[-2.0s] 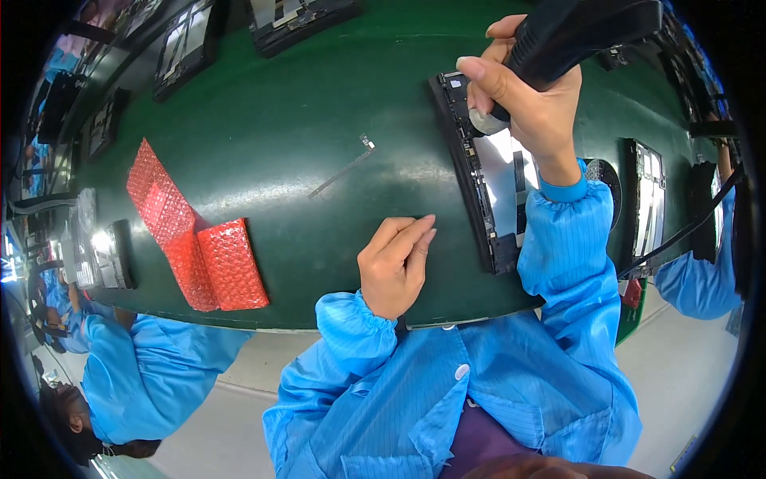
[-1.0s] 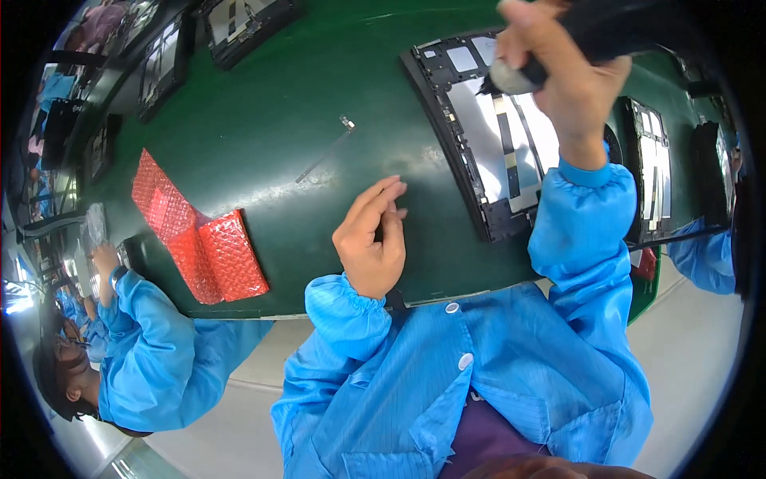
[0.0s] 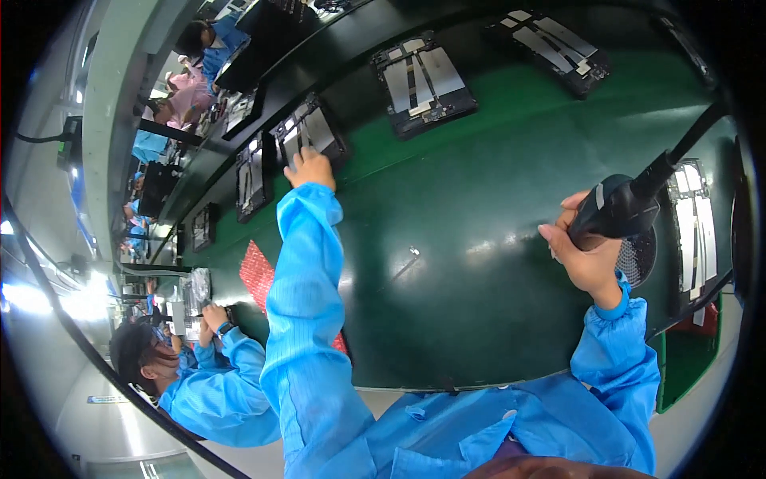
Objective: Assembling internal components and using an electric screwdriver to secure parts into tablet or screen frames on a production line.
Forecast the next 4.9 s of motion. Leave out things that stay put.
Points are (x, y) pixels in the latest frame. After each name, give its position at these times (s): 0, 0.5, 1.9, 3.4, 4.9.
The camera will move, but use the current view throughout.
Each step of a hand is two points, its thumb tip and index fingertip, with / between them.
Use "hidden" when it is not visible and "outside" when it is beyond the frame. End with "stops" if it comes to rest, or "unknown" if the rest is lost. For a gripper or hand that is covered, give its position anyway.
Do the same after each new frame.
black electric screwdriver: (613, 210) (602, 208) (694, 200) (631, 236) (544, 199)
black tablet frame with silver panel: (308, 132) (279, 156) (553, 262) (539, 269) (539, 269)
left hand: (326, 172)/(321, 154) (248, 186)/(239, 168) (487, 238)/(472, 194) (495, 243)/(488, 239) (497, 242)/(494, 240)
right hand: (548, 228)/(567, 200) (536, 236)/(555, 199) (648, 200)/(664, 176) (580, 232)/(600, 173) (485, 222)/(496, 182)

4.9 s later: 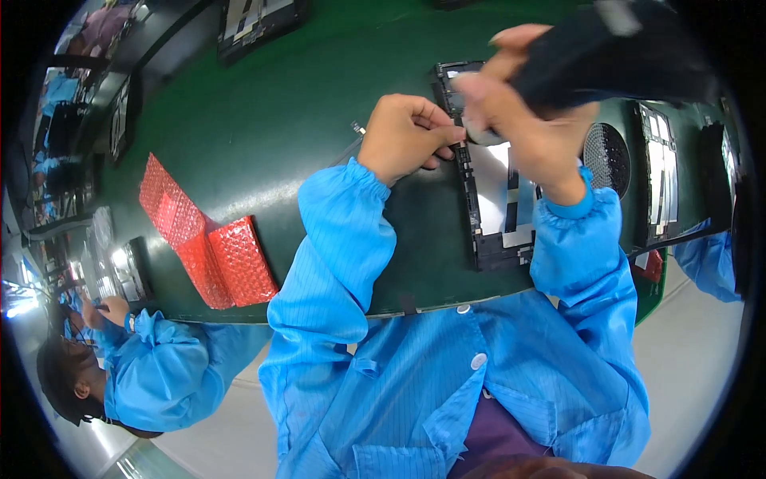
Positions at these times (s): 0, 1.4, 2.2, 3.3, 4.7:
black electric screwdriver: (574, 66) (675, 145) (577, 37) (591, 82) (564, 115)
black tablet frame with silver panel: (123, 116) (123, 116) (123, 116) (123, 116) outside
left hand: (458, 131)/(452, 130) (434, 132)/(426, 130) (468, 151)/(467, 134) (457, 153)/(459, 135) (310, 37)/(280, 4)
right hand: (484, 81)/(509, 31) (618, 125)/(640, 109) (490, 57)/(509, 11) (543, 82)/(590, 41) (516, 131)/(535, 100)

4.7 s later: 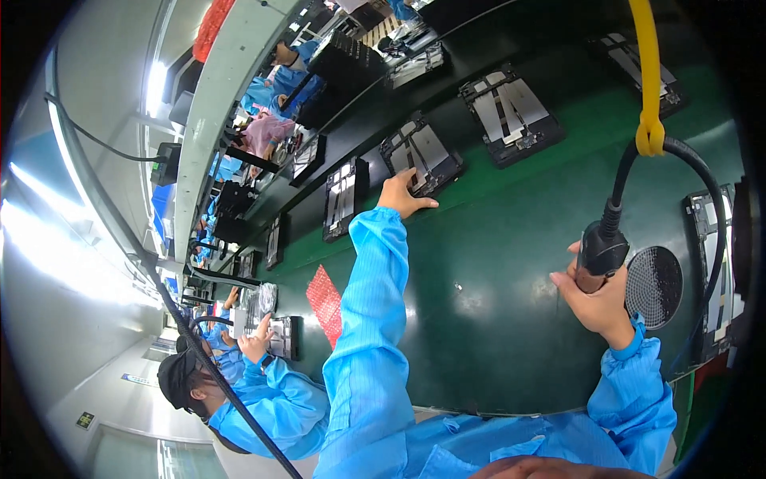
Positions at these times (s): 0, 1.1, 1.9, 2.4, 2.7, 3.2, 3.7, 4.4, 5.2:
black electric screwdriver: (598, 255) (679, 242) (715, 222) (719, 240) (714, 236) (709, 233) (718, 244) (708, 257) (705, 257)
black tablet frame with silver panel: (421, 156) (532, 311) (531, 304) (530, 286) (543, 283) (555, 282) stops
left hand: (435, 205)/(412, 174) (517, 390)/(526, 364) (565, 215)/(553, 199) (526, 379)/(540, 343) (541, 375)/(554, 353) (546, 366)/(549, 304) (539, 366)/(504, 317) (461, 289)/(452, 276) (462, 287)/(459, 282)
right hand: (559, 279)/(571, 251) (616, 252)/(638, 221) (669, 226)/(684, 201) (670, 240)/(688, 217) (666, 239)/(685, 216) (663, 240)/(678, 219) (676, 238)/(692, 212) (682, 245)/(690, 223) (668, 250)/(684, 220)

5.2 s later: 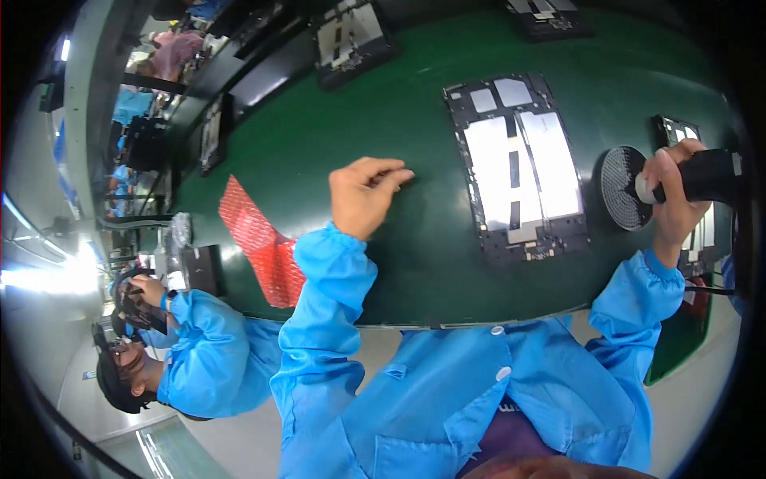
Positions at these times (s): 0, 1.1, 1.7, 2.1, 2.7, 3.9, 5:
black electric screwdriver: (700, 176) (519, 60) (497, 70) (483, 83) (478, 89) (696, 137) (676, 106)
left hand: (409, 175)/(404, 169) (477, 146)/(474, 143) (478, 149)/(476, 148) (475, 146)/(463, 137) (475, 147)/(468, 140) (454, 149)/(445, 143) (476, 144)/(473, 145)
right hand: (662, 157)/(677, 133) (453, 94)/(461, 50) (435, 90)/(455, 51) (426, 97)/(442, 59) (422, 109)/(436, 75) (651, 127)/(672, 110) (657, 143)/(680, 112)

